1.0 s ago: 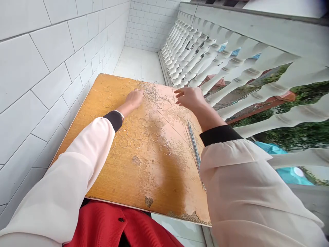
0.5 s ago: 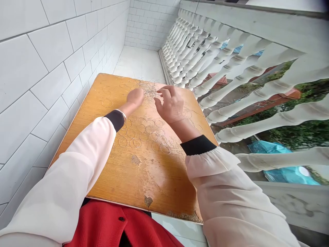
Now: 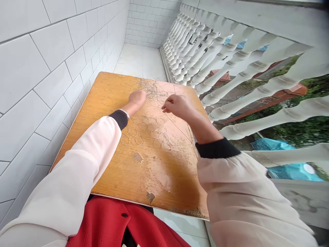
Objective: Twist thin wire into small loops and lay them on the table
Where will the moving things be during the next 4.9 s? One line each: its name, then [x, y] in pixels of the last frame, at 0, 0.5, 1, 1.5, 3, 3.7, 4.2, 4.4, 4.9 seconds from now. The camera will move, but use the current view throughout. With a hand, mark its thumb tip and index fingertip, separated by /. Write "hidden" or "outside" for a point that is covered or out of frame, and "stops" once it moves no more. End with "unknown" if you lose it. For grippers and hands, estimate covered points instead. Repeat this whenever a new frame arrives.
thin silver wire: hidden hidden hidden [138, 233] [124, 238] [123, 213] [117, 202] [119, 206] [116, 193]
left hand: [141, 97]/[142, 99] [144, 101]/[147, 98] [92, 105]/[99, 105] [128, 237]/[123, 230] [116, 217]/[115, 209] [121, 218]/[120, 200] [115, 206]/[114, 200] [115, 207]/[110, 203] [115, 207]/[115, 191]
right hand: [166, 107]/[164, 109] [229, 116]/[227, 119] [166, 161]/[162, 165] [155, 234]/[144, 207] [131, 208]/[129, 198] [129, 207]/[128, 204] [130, 208]/[127, 190] [148, 212]/[135, 202] [138, 200]/[128, 191]

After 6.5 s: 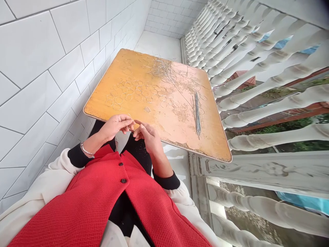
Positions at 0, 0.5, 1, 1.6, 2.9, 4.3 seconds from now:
thin silver wire: [134, 123] [132, 120] [131, 117] [133, 121] [128, 121] [132, 120]
left hand: [136, 121]/[133, 125] [131, 116]/[129, 119] [131, 112]/[133, 119] [132, 118]/[133, 123] [127, 121]/[128, 125] [130, 121]/[129, 125]
right hand: [139, 123]/[133, 122] [140, 125]/[138, 121] [139, 125]/[137, 124] [137, 126]/[136, 116] [132, 127]/[130, 128] [131, 122]/[132, 129]

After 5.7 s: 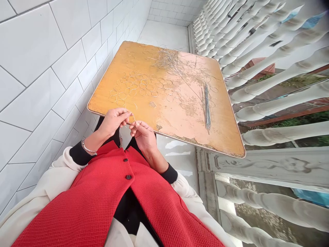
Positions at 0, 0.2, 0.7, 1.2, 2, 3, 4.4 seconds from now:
thin silver wire: [132, 117] [131, 117] [131, 114] [131, 115] [130, 115] [137, 120] [139, 118]
left hand: [133, 113]/[130, 118] [133, 114]/[131, 119] [132, 117]/[133, 123] [131, 119]/[130, 126] [127, 121]/[129, 125] [131, 119]/[129, 125] [131, 123]/[130, 126]
right hand: [135, 123]/[133, 127] [135, 122]/[133, 127] [134, 123]/[132, 122] [136, 125]/[130, 121] [133, 123]/[129, 119] [139, 120]/[138, 124] [135, 119]/[136, 125]

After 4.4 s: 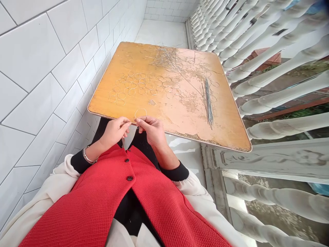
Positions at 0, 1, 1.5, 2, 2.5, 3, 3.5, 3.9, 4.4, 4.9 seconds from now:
thin silver wire: [139, 117] [137, 118] [135, 117] [133, 117] [132, 118] [128, 117] [128, 118] [128, 118] [133, 117] [133, 118]
right hand: [135, 119]/[137, 124] [132, 121]/[135, 125] [141, 116]/[134, 123] [134, 123]/[135, 128] [135, 122]/[135, 126] [137, 121]/[133, 129] [133, 127]/[129, 122] [130, 127]/[128, 123] [136, 124]/[134, 126] [135, 123]/[134, 123]

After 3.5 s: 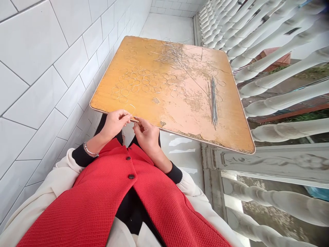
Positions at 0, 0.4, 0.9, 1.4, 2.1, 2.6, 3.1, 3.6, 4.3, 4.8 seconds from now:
thin silver wire: [131, 115] [131, 115] [136, 114] [136, 115] [137, 120] [138, 120] [140, 119] [142, 118] [142, 114] [139, 115]
left hand: [131, 116]/[131, 119] [132, 117]/[130, 121] [134, 124]/[133, 124] [134, 122]/[133, 123] [137, 123]/[135, 126] [138, 123]/[134, 128] [137, 124]/[137, 125] [134, 131]/[137, 128] [135, 130]/[138, 125] [138, 111]/[135, 119]
right hand: [136, 124]/[132, 119] [133, 125]/[131, 121] [138, 121]/[137, 124] [138, 121]/[137, 120] [138, 117]/[136, 122] [140, 116]/[138, 123] [143, 112]/[142, 118] [143, 109]/[145, 118] [139, 114]/[142, 124] [137, 115]/[141, 125]

